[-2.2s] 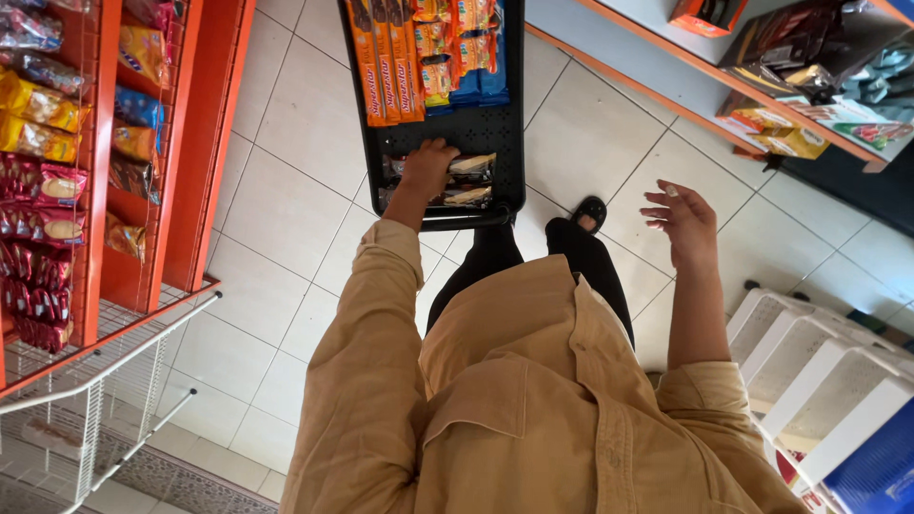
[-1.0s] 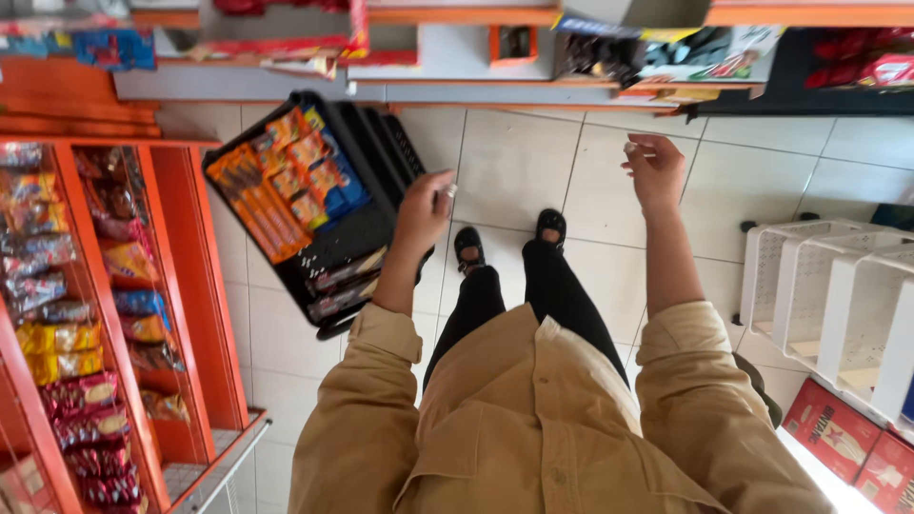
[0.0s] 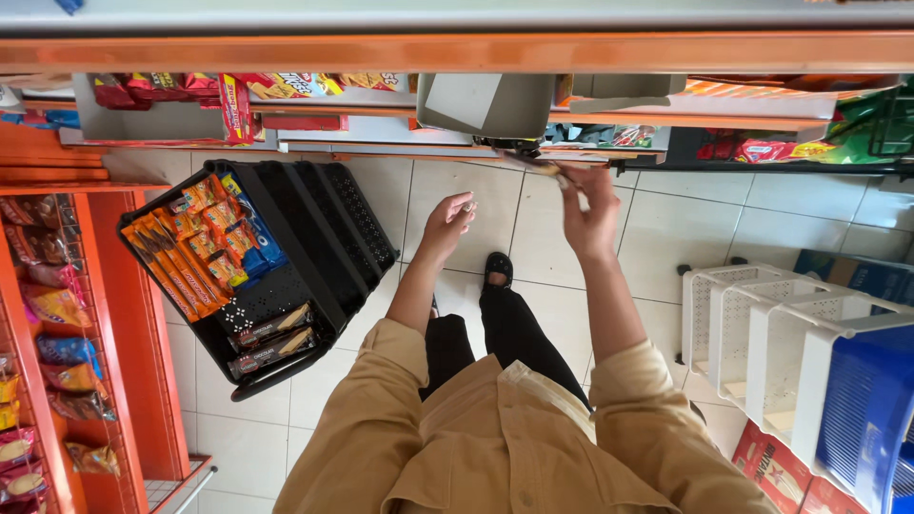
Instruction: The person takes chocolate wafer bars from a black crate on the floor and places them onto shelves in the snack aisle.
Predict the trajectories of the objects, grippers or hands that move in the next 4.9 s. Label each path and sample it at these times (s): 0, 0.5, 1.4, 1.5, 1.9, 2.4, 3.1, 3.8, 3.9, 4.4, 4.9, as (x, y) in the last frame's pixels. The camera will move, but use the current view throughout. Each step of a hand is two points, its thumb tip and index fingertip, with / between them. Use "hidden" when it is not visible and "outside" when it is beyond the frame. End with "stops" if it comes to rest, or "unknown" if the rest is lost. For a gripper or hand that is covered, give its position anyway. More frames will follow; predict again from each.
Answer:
dark brown Selamat chocolate wafer bar: (531, 164) (465, 302) outside outside outside outside outside outside outside outside outside
left hand: (470, 205)/(470, 195) (402, 278)/(411, 271) (226, 393)/(246, 381) (253, 381)/(276, 371) (264, 458)/(222, 398) (252, 461)/(220, 404) (257, 439)/(233, 428) (293, 420)/(295, 381) (318, 427)/(320, 387) (474, 440)/(474, 422) (563, 504)/outside
right hand: (563, 182)/(570, 174) (574, 291)/(583, 291) (348, 464)/(371, 394) (287, 484)/(290, 429) (297, 426)/(258, 419) (299, 427)/(270, 417) (359, 410)/(347, 389) (487, 408)/(480, 387) (515, 431)/(511, 410) (651, 477)/(663, 467) outside

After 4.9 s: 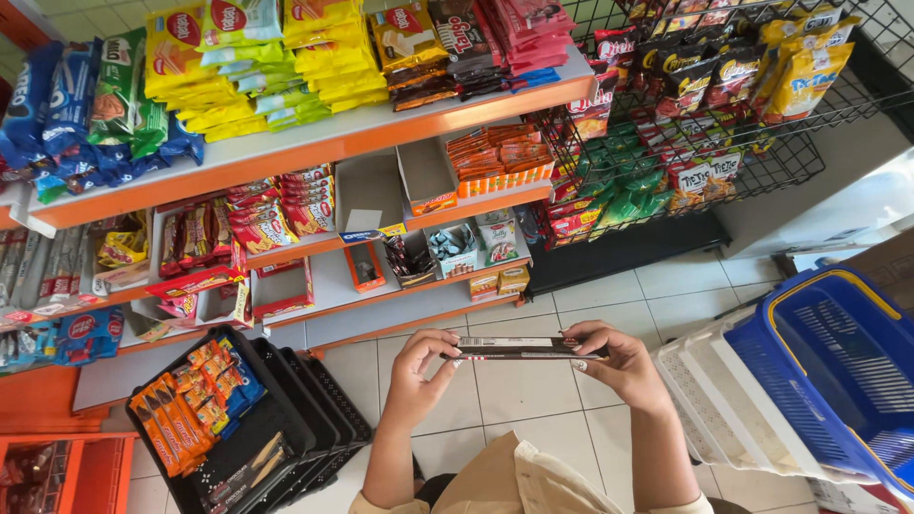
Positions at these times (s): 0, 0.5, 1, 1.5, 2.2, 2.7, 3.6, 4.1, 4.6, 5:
dark brown Selamat chocolate wafer bar: (523, 347) (512, 353) (404, 376) (266, 445) (240, 466) (274, 475) (247, 487) stops
left hand: (456, 360)/(455, 356) (450, 358)/(449, 348) (375, 400)/(365, 365) (268, 465)/(264, 432) (242, 468)/(250, 454) (275, 478)/(278, 469) (357, 353)/(358, 341) (420, 304)/(424, 299) (406, 329)/(408, 324) (392, 337)/(393, 328)
right hand: (581, 361)/(581, 355) (573, 352)/(567, 324) (462, 384)/(456, 350) (316, 434)/(304, 406) (322, 404)/(323, 387) (352, 385)/(360, 375) (442, 313)/(443, 305) (447, 280)/(436, 270) (443, 280)/(433, 270) (447, 276)/(440, 261)

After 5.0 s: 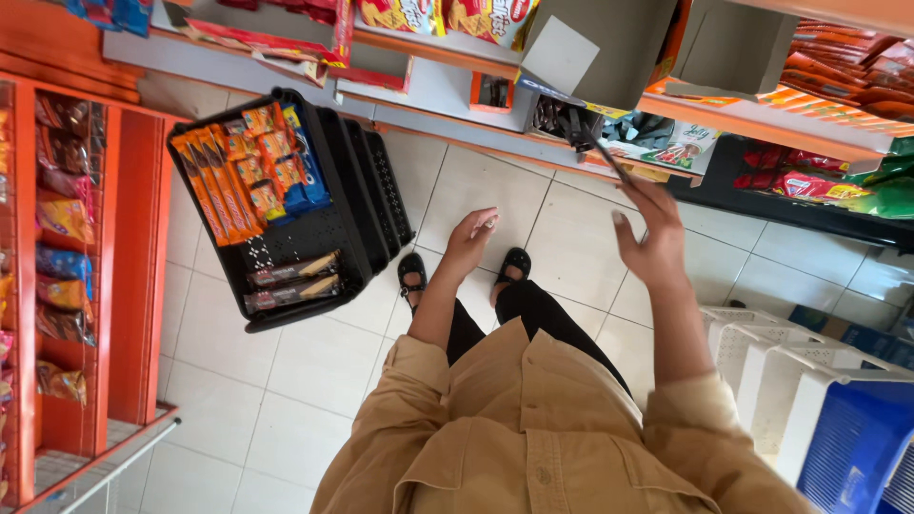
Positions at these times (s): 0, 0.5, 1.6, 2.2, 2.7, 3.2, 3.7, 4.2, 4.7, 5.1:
dark brown Selamat chocolate wafer bar: (614, 166) (436, 270) (270, 287) (268, 323) (267, 320) (271, 296) (261, 285) (289, 268) (294, 266) (296, 273)
left hand: (494, 223)/(498, 207) (377, 273)/(375, 243) (313, 336)/(298, 303) (241, 301)/(245, 285) (220, 315)/(209, 303) (226, 302)/(209, 280) (266, 301)/(232, 261) (291, 278)/(297, 254) (290, 280)/(303, 253) (288, 284)/(304, 260)
right hand: (617, 214)/(622, 187) (560, 284)/(552, 254) (317, 313)/(311, 298) (359, 316)/(342, 293) (371, 304)/(372, 284) (376, 276)/(381, 257) (332, 263)/(339, 255) (343, 265)/(353, 257) (452, 271)/(457, 270) (473, 279)/(475, 277)

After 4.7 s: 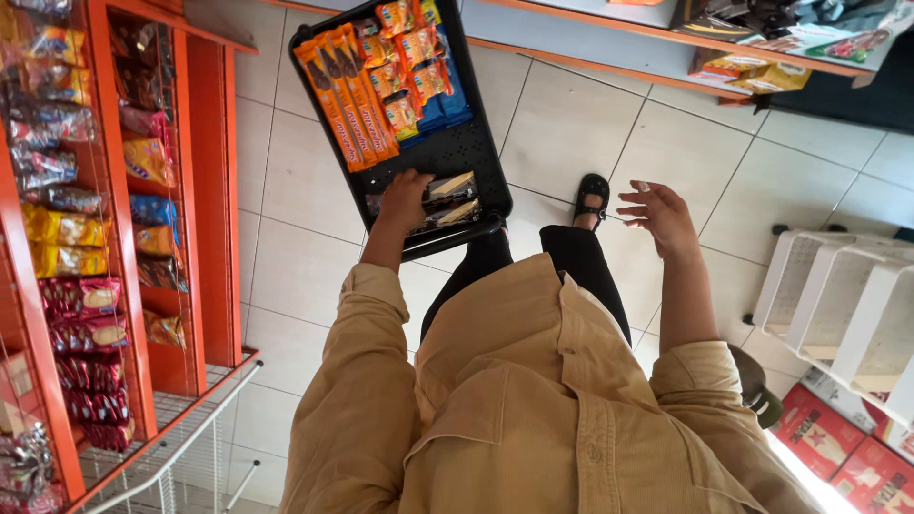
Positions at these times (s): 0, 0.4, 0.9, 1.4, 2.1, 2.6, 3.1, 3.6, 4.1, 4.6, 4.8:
dark brown Selamat chocolate wafer bar: hidden hidden hidden hidden hidden outside (903, 105) (841, 239) (834, 341) (884, 488) outside
left hand: (421, 208)/(432, 178) (423, 211)/(433, 186) (456, 159)/(464, 129) (675, 108)/(692, 86) (736, 46)/(739, 20) (716, 76)/(724, 50) (813, 113)/(798, 68) (746, 196)/(713, 207) (758, 268)/(711, 275) (809, 401)/(767, 395) (827, 458)/(790, 451)
right hand: (640, 181)/(633, 183) (662, 189)/(655, 190) (730, 206)/(717, 204) (788, 162)/(777, 161) (760, 27)/(763, 16) (856, 8)/outside outside outside (908, 427)/(906, 422) outside outside

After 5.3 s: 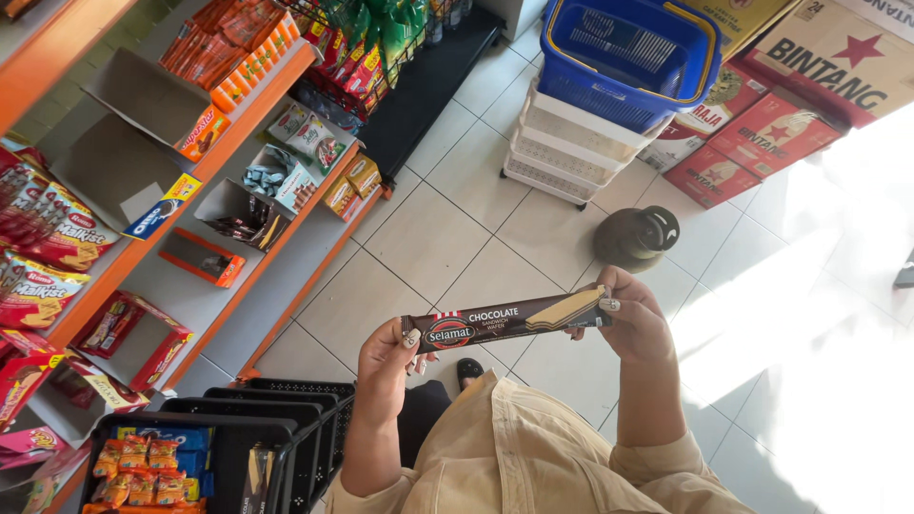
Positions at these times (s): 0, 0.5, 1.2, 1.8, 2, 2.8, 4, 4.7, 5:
dark brown Selamat chocolate wafer bar: (506, 320) (532, 325) (512, 318) (444, 315) (406, 307) (248, 338) (259, 498) (270, 498) (271, 510)
left hand: (415, 337)/(411, 358) (442, 329)/(437, 344) (520, 345)/(516, 306) (444, 324)/(445, 299) (405, 323)/(399, 296) (263, 366)/(240, 340) outside/(235, 508) (269, 501)/(259, 490) (250, 491)/(241, 494)
right hand: (605, 306)/(606, 304) (635, 324)/(633, 323) (559, 337)/(565, 337) (474, 336)/(476, 333) (447, 328)/(450, 316) (306, 356)/(291, 335) (226, 405)/(215, 401) (237, 394)/(231, 386) (238, 363)/(234, 355)

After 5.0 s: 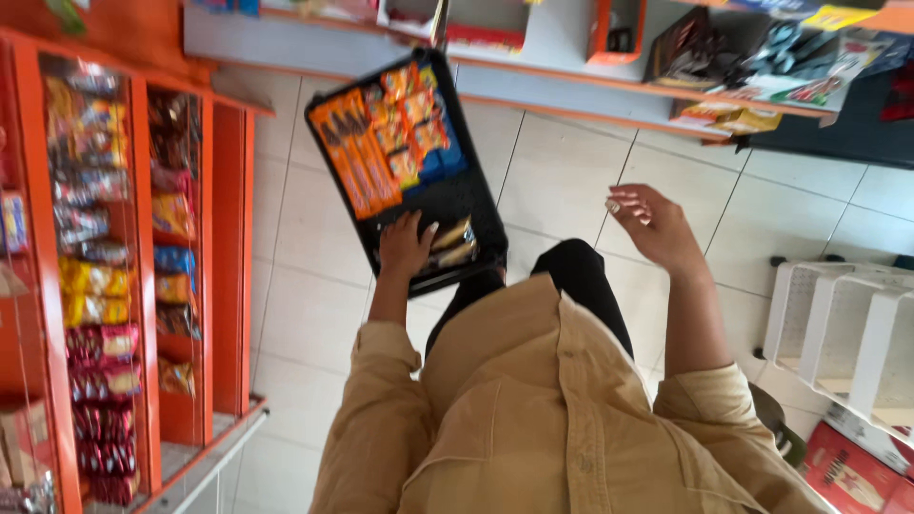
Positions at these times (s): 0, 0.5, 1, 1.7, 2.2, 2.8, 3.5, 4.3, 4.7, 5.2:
dark brown Selamat chocolate wafer bar: hidden hidden hidden hidden (800, 77) (602, 170) (484, 247) (467, 191) (510, 176) (496, 230)
left hand: (436, 227)/(421, 212) (562, 170)/(551, 147) (697, 151)/(681, 153) (588, 177)/(587, 174) (618, 138)/(614, 136) (526, 201)/(516, 184) (489, 244)/(481, 233) (416, 219)/(421, 217) (446, 218)/(378, 194) (506, 234)/(487, 200)
right hand: (611, 205)/(610, 188) (685, 178)/(683, 172) (751, 107)/(750, 99) (744, 74)/(748, 75) (851, 86)/(857, 89) (691, 148)/(701, 147) (473, 203)/(466, 185) (525, 175)/(527, 173) (535, 177)/(549, 171) (468, 281)/(477, 249)

